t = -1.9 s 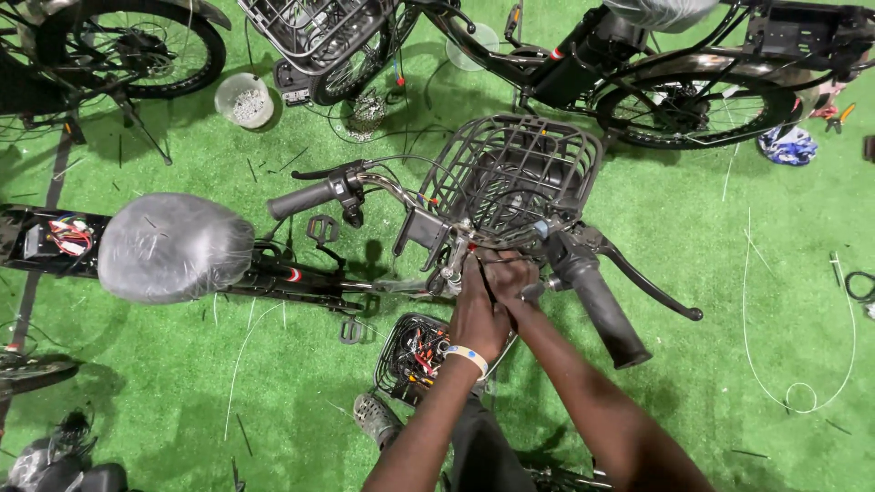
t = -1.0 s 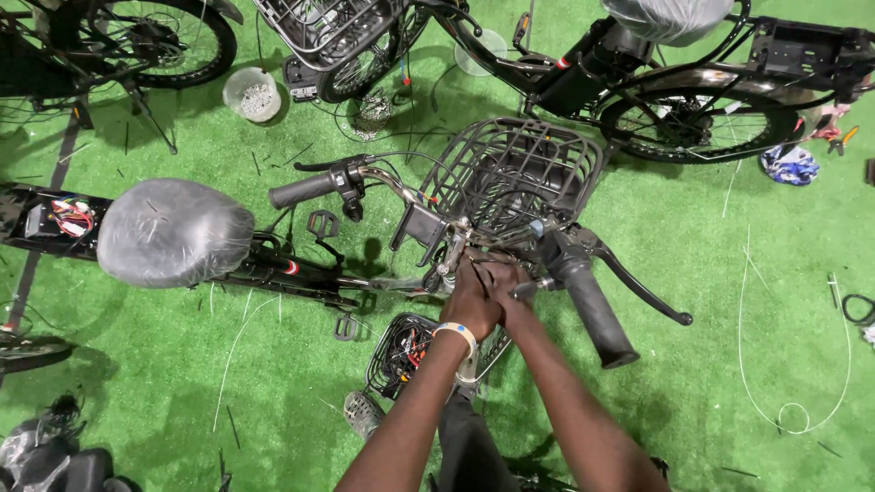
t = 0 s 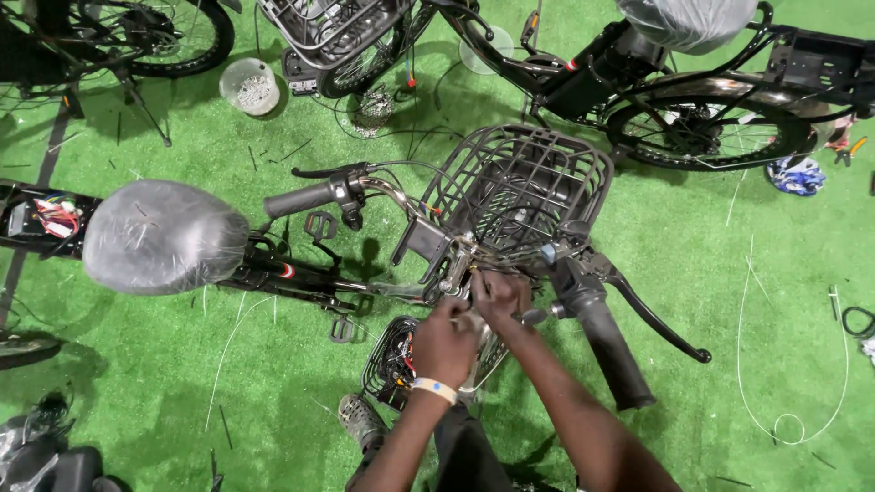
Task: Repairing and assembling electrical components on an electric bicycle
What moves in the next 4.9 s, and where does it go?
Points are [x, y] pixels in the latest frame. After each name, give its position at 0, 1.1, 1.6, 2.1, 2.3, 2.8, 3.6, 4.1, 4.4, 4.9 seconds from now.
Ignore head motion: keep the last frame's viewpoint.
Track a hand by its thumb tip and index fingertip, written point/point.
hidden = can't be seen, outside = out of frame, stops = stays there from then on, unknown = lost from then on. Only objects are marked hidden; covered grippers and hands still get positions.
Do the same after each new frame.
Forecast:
left hand: [463, 321]/[458, 300] [438, 280]/[436, 271] [436, 281]/[433, 271] [429, 286]/[433, 276] [429, 286]/[432, 275] [432, 282]/[432, 276] [436, 287]/[437, 275] [443, 286]/[442, 273] [442, 284]/[442, 271] [428, 281]/[431, 269]
right hand: [480, 267]/[491, 291] [462, 268]/[465, 278] [469, 273]/[469, 278] [479, 289]/[483, 283] [475, 288]/[487, 284] [473, 290]/[476, 287] [472, 287]/[474, 283] [472, 288]/[481, 275] [479, 290]/[484, 279] [478, 295]/[480, 287]

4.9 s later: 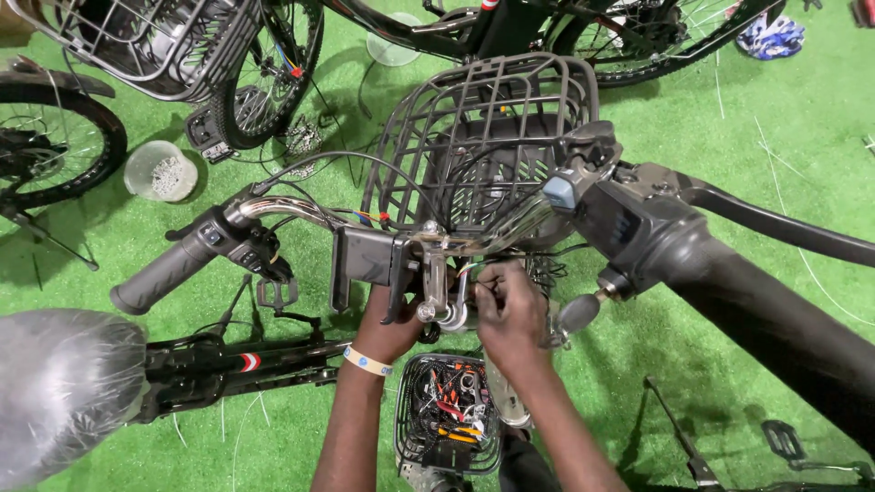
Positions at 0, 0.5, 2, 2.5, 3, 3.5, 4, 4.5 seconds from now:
black cable with red and white connectors: [484, 277] [475, 302] [484, 306] [489, 299] [496, 307] [493, 313] [494, 307] [482, 316]
left hand: [413, 297]/[411, 281] [420, 301]/[420, 278] [424, 308]/[426, 280] [435, 308]/[427, 290] [426, 312]/[422, 298] [427, 310]/[416, 301] [438, 312]/[431, 317] [460, 370]/[446, 369]
right hand: [483, 287]/[482, 274] [462, 310]/[468, 291] [479, 309]/[474, 295] [475, 301]/[475, 281] [487, 304]/[483, 291] [467, 316]/[475, 296] [475, 299]/[473, 292] [499, 328]/[482, 308]

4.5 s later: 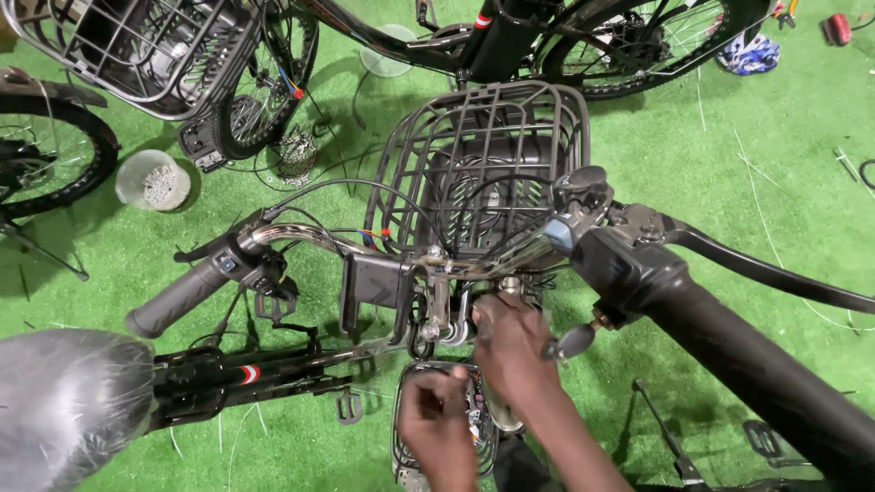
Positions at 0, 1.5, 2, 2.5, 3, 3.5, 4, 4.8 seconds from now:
black cable with red and white connectors: [479, 325] [482, 346] [472, 370] [480, 443] [451, 370] [615, 345] [446, 444] [437, 402]
left hand: [457, 378]/[444, 377] [486, 379]/[487, 365] [465, 393]/[470, 371] [462, 397]/[459, 388] [436, 413]/[433, 408] [433, 457]/[429, 447] outside [417, 437]/[428, 423]
right hand: [495, 337]/[479, 317] [468, 337]/[469, 319] [477, 370]/[475, 346] [492, 449]/[486, 437] [517, 299]/[517, 296] [486, 343]/[511, 313] [444, 414]/[442, 404] [431, 483]/[425, 458]

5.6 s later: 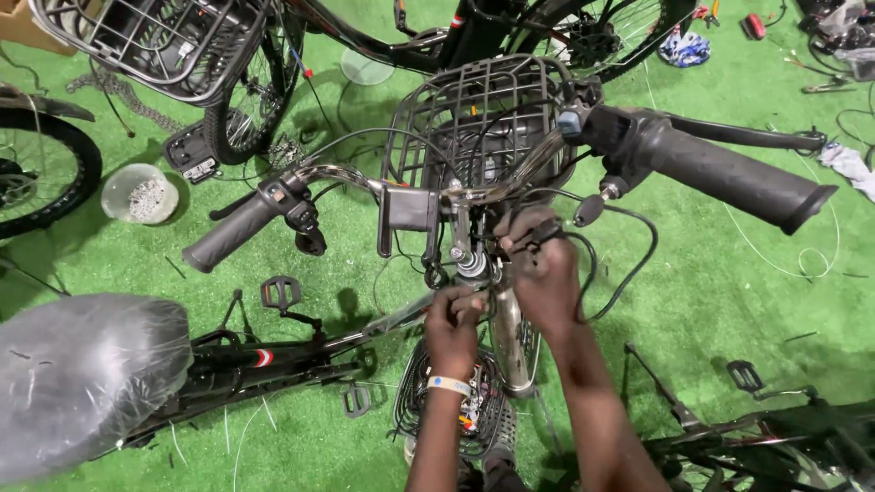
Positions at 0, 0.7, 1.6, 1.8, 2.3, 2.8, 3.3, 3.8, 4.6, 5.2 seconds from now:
black cable with red and white connectors: [588, 260] [515, 244] [475, 244] [469, 228] [495, 273] [502, 335] [498, 267] [476, 298] [472, 382] [365, 415]
left hand: [478, 304]/[475, 295] [483, 393]/[478, 375] [443, 232]/[442, 219] [460, 227]/[470, 221] [471, 226]/[491, 199] [486, 233]/[487, 224] [480, 220]/[506, 213] [510, 189]/[518, 157] [460, 366]/[459, 366] [345, 349]/[368, 348]
right hand: [512, 243]/[509, 245] [500, 236]/[523, 215] [489, 279]/[501, 272] [486, 288]/[495, 279] [510, 340]/[506, 335] [504, 352]/[499, 333] [465, 304]/[464, 304] [515, 399]/[511, 403] [502, 365]/[494, 362] [376, 466]/[361, 485]

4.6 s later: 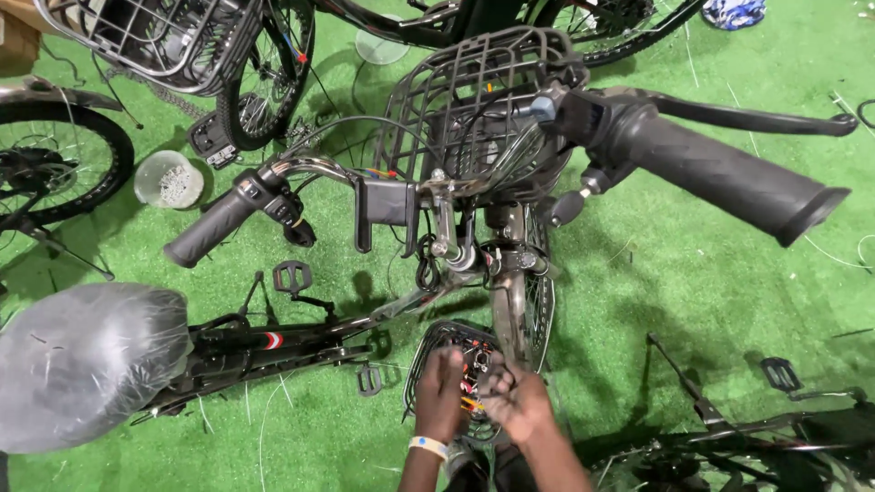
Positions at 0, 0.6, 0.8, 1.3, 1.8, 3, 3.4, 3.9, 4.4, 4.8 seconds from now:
black cable with red and white connectors: [476, 376] [368, 406] [346, 471] outside outside [317, 419] [307, 439] [315, 402] [303, 383] [297, 383]
left hand: [460, 361]/[462, 359] [348, 342]/[370, 341] [338, 452]/[363, 454] [241, 410]/[258, 410] [297, 491]/outside [311, 400]/[312, 398] [250, 425]/[251, 422] [282, 425]/[285, 404] [263, 425]/[270, 418] [233, 412]/[242, 406]
right hand: [510, 359]/[500, 355] [378, 456]/[365, 473] [403, 430]/[381, 433] outside outside [313, 421]/[311, 423] [333, 446]/[336, 441] [336, 411]/[337, 408] [333, 349]/[335, 346] [338, 356]/[336, 355]

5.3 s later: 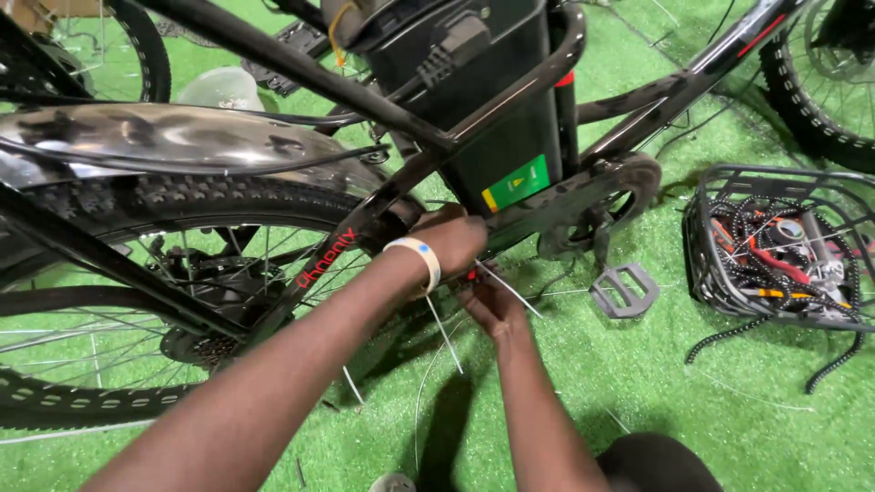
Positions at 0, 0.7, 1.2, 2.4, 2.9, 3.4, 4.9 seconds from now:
black cable with red and white connectors: [473, 277] [476, 259] [481, 266] [435, 221] [352, 244] [406, 248] [134, 66]
left hand: [480, 243]/[473, 250] [485, 207]/[478, 217] [517, 208]/[479, 225] [433, 217]/[430, 217] [326, 269]/[359, 223] [356, 204]/[368, 243] [145, 66]/[174, 84]
right hand: [479, 273]/[486, 267] [466, 249]/[467, 241] [474, 249]/[470, 242] [517, 316]/[513, 316] [355, 207]/[362, 216] [447, 261]/[448, 249] [131, 69]/[147, 18]

